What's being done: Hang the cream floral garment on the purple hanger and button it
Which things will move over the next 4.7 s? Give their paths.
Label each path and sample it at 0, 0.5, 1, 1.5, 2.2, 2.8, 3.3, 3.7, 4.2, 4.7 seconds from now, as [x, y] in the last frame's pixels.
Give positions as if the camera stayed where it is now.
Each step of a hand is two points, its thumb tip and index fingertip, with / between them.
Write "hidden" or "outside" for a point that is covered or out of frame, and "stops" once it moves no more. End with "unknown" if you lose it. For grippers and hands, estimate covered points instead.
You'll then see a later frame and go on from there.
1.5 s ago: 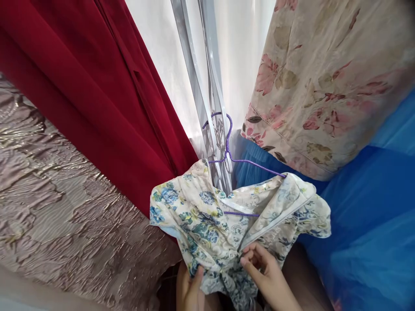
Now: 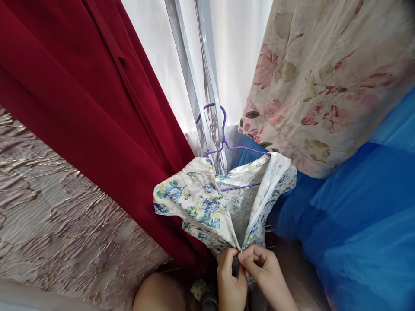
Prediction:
cream blue-floral garment: [220, 212] [220, 215] [221, 214] [221, 207] [217, 210] [218, 214] [227, 238] [215, 217] [248, 217] [268, 220]
left hand: [239, 259]/[242, 264] [241, 264]/[243, 262] [241, 269]/[244, 266] [245, 261]/[246, 272] [245, 257]/[245, 264] [239, 240]/[240, 243] [226, 170]/[227, 174] [149, 170]/[149, 168] [216, 217]/[217, 219] [277, 220]/[278, 231]
right hand: [237, 255]/[243, 267] [241, 250]/[248, 260] [243, 265]/[246, 275] [246, 252]/[246, 261] [227, 179]/[226, 181] [234, 175]/[231, 177] [233, 179]/[233, 186] [242, 228]/[245, 237] [265, 247]/[264, 251] [263, 258]/[258, 247]

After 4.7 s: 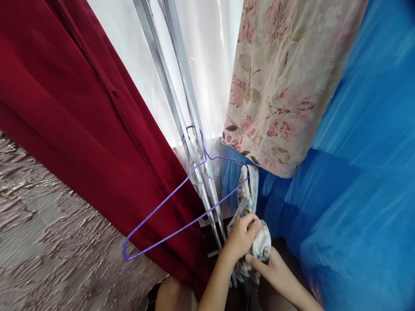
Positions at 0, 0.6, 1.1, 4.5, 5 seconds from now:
cream blue-floral garment: [252, 220] [252, 256] [209, 244] hidden [194, 239]
purple wire hanger: [202, 181] [202, 181] [202, 181] hidden [190, 175]
left hand: [259, 219]/[261, 229] [189, 266]/[187, 272] [146, 208]/[154, 203] unknown
right hand: [249, 255]/[246, 247] [286, 213]/[292, 220] [236, 190]/[231, 187] unknown

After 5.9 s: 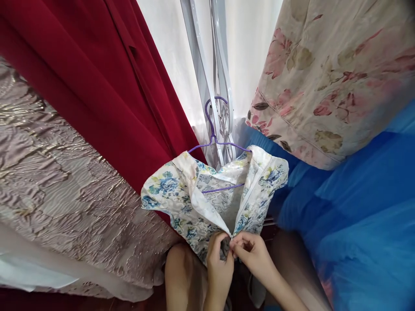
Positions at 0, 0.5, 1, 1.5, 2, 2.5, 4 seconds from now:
cream blue-floral garment: [213, 203] [212, 201] [215, 201] [222, 217] [220, 218] [214, 211] [280, 216]
left hand: [226, 244]/[228, 239] [233, 244]/[234, 248] [232, 240]/[233, 240] [213, 161]/[217, 166] [206, 160]/[206, 164] [133, 180]/[135, 182] [254, 266]/[255, 268]
right hand: [229, 243]/[231, 250] [220, 190]/[221, 197] [219, 169]/[218, 175] [217, 174]/[220, 181] [219, 179]/[222, 187] [234, 223]/[238, 227] [289, 148]/[287, 146]

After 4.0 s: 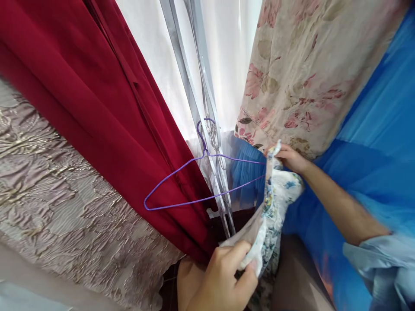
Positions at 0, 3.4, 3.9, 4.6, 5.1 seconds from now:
cream blue-floral garment: [267, 216] [213, 223] [211, 218] [209, 214] [214, 216]
purple wire hanger: [206, 173] [214, 158] [222, 156] stops
left hand: [249, 263]/[250, 265] [221, 146]/[234, 163] unknown

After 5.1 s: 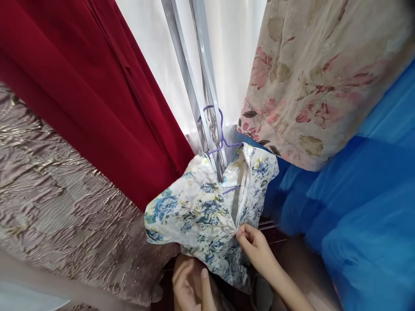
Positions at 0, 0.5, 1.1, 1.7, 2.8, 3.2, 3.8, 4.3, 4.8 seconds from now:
cream blue-floral garment: [214, 214] [220, 200] [221, 206] [225, 227] [242, 215] [264, 220] [280, 253] [217, 229] [212, 230]
left hand: [206, 267]/[195, 263] [240, 247]/[242, 251] [244, 248]/[245, 253] [222, 165]/[220, 168] [204, 222]/[205, 225] [253, 223]/[257, 225] [235, 269]/[235, 251] [146, 206]/[160, 202] [188, 167]/[197, 162]
right hand: [236, 231]/[242, 241] [241, 243]/[244, 250] [224, 162]/[225, 172] [227, 170]/[233, 179] [258, 232]/[262, 237] [273, 220]/[270, 217] [281, 212]/[273, 214] [247, 178]/[246, 182] [237, 193]/[241, 202]

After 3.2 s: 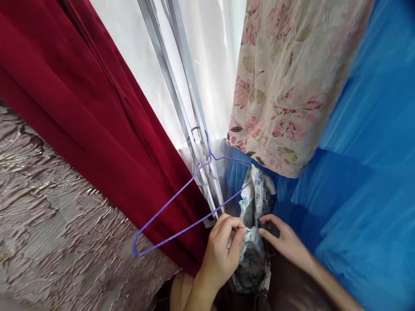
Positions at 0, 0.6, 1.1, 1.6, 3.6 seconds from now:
cream blue-floral garment: [254, 229] [269, 260] [209, 241] [204, 242] [124, 257]
left hand: [242, 231]/[245, 234] [229, 283]/[230, 265] [140, 222]/[154, 218] [180, 182]/[189, 177] unknown
right hand: [264, 229]/[261, 226] [265, 219]/[260, 222] [236, 189]/[236, 193] [227, 204]/[232, 212] [239, 268]/[230, 277]

